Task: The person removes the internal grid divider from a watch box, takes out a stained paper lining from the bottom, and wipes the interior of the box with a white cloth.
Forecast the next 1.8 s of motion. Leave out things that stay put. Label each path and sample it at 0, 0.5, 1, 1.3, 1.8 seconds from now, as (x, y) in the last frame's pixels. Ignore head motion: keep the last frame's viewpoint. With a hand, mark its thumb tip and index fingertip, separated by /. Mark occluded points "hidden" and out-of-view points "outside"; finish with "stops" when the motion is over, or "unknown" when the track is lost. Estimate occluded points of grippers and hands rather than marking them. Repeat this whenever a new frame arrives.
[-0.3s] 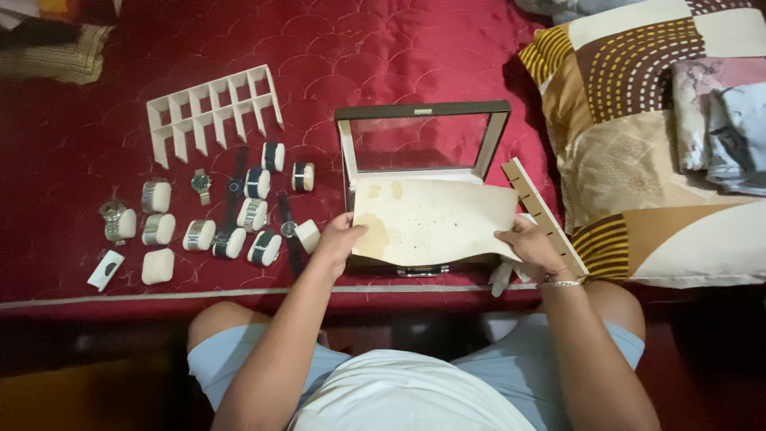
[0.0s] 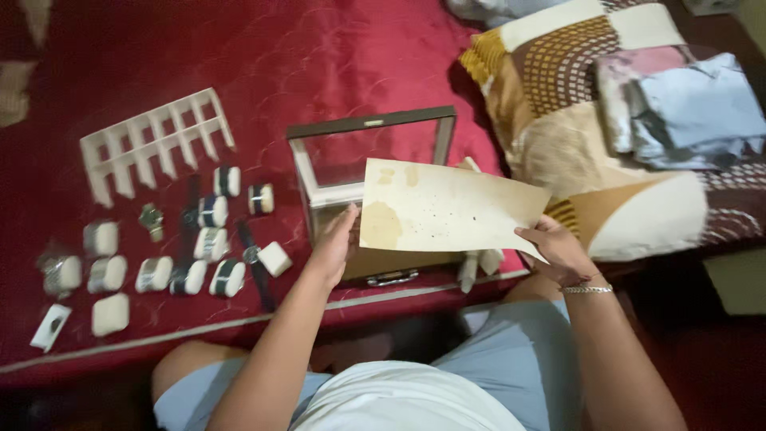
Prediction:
stained cream paper lining: (451, 208) (620, 264) (664, 332) (604, 297) (472, 241)
left hand: (351, 208)/(370, 211) (408, 219)/(420, 221) (566, 261)/(568, 267) (518, 259)/(525, 249) (391, 237)/(399, 223)
right hand: (518, 228)/(511, 219) (695, 322)/(687, 301) (730, 406)/(724, 390) (672, 353)/(660, 338) (540, 264)/(531, 252)

